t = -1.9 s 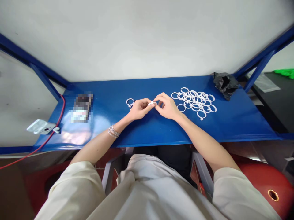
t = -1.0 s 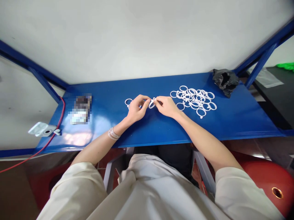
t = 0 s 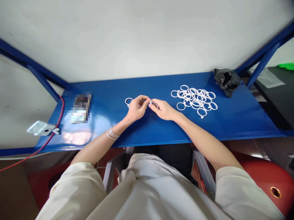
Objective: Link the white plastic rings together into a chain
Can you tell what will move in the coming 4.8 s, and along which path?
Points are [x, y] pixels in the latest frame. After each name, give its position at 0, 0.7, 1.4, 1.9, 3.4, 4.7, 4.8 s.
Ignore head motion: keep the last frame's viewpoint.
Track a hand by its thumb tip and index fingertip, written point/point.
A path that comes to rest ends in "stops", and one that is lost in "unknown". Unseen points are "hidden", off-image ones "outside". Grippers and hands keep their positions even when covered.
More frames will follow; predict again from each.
white plastic ring: [154, 105] [153, 105] [139, 103] hidden [136, 102] stops
white plastic ring: [175, 94] [175, 94] [175, 94] [166, 91] [151, 100] [147, 119] [147, 119]
left hand: [151, 100]/[149, 101] [155, 104]/[152, 105] [147, 98]/[145, 97] [151, 101]/[150, 100] [152, 99]/[154, 107] [149, 101]/[146, 97] [158, 110]/[153, 102]
right hand: [148, 104]/[152, 108] [151, 106]/[158, 110] [144, 109]/[141, 98] [161, 93]/[163, 96] [149, 101]/[148, 99] [153, 103]/[149, 93] [166, 93]/[166, 88]

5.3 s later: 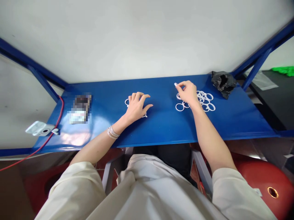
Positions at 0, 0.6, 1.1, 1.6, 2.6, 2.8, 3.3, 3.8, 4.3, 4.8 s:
white plastic ring: [178, 87] [153, 108] [153, 105] [150, 103] [140, 102] [137, 100] stops
white plastic ring: hidden hidden hidden hidden hidden [181, 95] [159, 99] [156, 111] [152, 103] [152, 105]
left hand: [151, 105]/[150, 97] [157, 114]/[152, 113] [153, 107]/[150, 109] [150, 103]/[148, 107] [145, 100]/[144, 105] [143, 103]/[143, 101] [155, 109]/[158, 104] [159, 117]/[151, 118] [154, 105]/[152, 111] [152, 102]/[154, 102]
right hand: [174, 86]/[175, 89] [151, 102]/[157, 106] [150, 99]/[152, 102] [149, 102]/[149, 100] [158, 99]/[157, 98] [175, 97]/[177, 95] [156, 95]/[160, 101] [149, 108]/[159, 109] [150, 103]/[150, 102] [150, 102]/[155, 107]

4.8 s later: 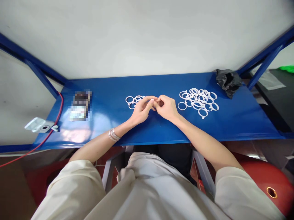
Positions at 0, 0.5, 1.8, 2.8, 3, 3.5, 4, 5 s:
white plastic ring: [154, 103] hidden [139, 102] hidden hidden hidden hidden hidden
white plastic ring: [183, 95] [183, 95] [179, 97] [156, 103] [158, 109] [155, 107] [146, 107] [135, 96]
white plastic ring: [182, 106] [182, 106] [181, 98] [176, 100] [176, 100] [176, 100] [176, 100] [168, 98]
right hand: [152, 100]/[157, 106] [181, 100]/[180, 98] [179, 93]/[178, 94] [154, 100]/[159, 104] [153, 98]/[160, 106] [154, 93]/[160, 108] [158, 90]/[162, 107] [167, 100]/[168, 101]

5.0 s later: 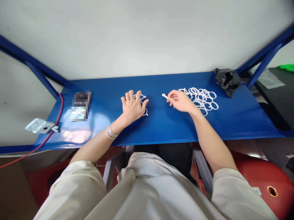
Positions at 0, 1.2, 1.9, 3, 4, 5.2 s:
white plastic ring: [167, 98] [154, 102] [151, 103] [139, 100] hidden hidden
white plastic ring: hidden hidden hidden hidden [187, 94] [160, 111]
left hand: [148, 99]/[141, 93] [153, 101]/[151, 107] [153, 98]/[154, 99] [142, 92]/[137, 102] [142, 99]/[141, 94] [157, 113]/[153, 119]
right hand: [166, 100]/[167, 101] [156, 100]/[157, 104] [147, 111]/[150, 108] [154, 104]/[154, 105] [186, 90]/[185, 92] [153, 102]/[163, 107]

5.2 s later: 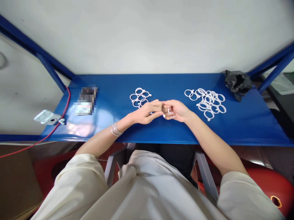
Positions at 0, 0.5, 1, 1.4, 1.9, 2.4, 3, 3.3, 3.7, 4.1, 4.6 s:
white plastic ring: [167, 111] [156, 102] [146, 97] [142, 97] [136, 84] stops
white plastic ring: [188, 93] [188, 93] [188, 93] [189, 92] [172, 91] [160, 101] [159, 97] [158, 99] [153, 99] [151, 98] [144, 101]
left hand: [163, 113]/[158, 118] [159, 101]/[156, 108] [154, 96]/[150, 98] [149, 96]/[147, 95] [152, 99]/[148, 93] [163, 104]/[159, 103] [162, 100]/[159, 95] [161, 97]/[162, 95] [157, 94]/[155, 97] [154, 90]/[151, 94] [147, 92]/[145, 102]
right hand: [159, 101]/[169, 106] [160, 93]/[163, 104] [163, 94]/[166, 102] [188, 95]/[190, 96] [172, 91]/[175, 94] [161, 101]/[163, 105] [161, 99]/[161, 104] [154, 104]/[157, 106] [156, 100]/[170, 106] [184, 88]/[189, 94] [183, 92]/[192, 90]

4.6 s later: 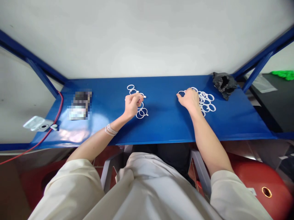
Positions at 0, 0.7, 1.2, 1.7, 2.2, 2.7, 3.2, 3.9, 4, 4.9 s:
white plastic ring: [181, 94] [154, 103] [142, 103] [143, 101] [137, 99] [129, 98] [132, 96] hidden hidden hidden
white plastic ring: hidden hidden hidden hidden hidden hidden hidden [176, 89] [164, 95] [154, 104]
left hand: [141, 94]/[140, 103] [155, 104]/[153, 105] [154, 102]/[150, 108] [154, 100]/[158, 97] [149, 94]/[149, 98] [146, 95]/[144, 103] [142, 98]/[142, 98] [153, 103]/[154, 98] [156, 106]/[157, 99] [156, 105]/[151, 109]
right hand: [177, 94]/[185, 91] [152, 104]/[156, 103] [154, 105]/[157, 109] [150, 106]/[152, 108] [149, 107]/[155, 112] [148, 107]/[155, 113] [168, 96]/[169, 96] [177, 88]/[180, 85] [167, 93]/[168, 87] [155, 101]/[156, 105]

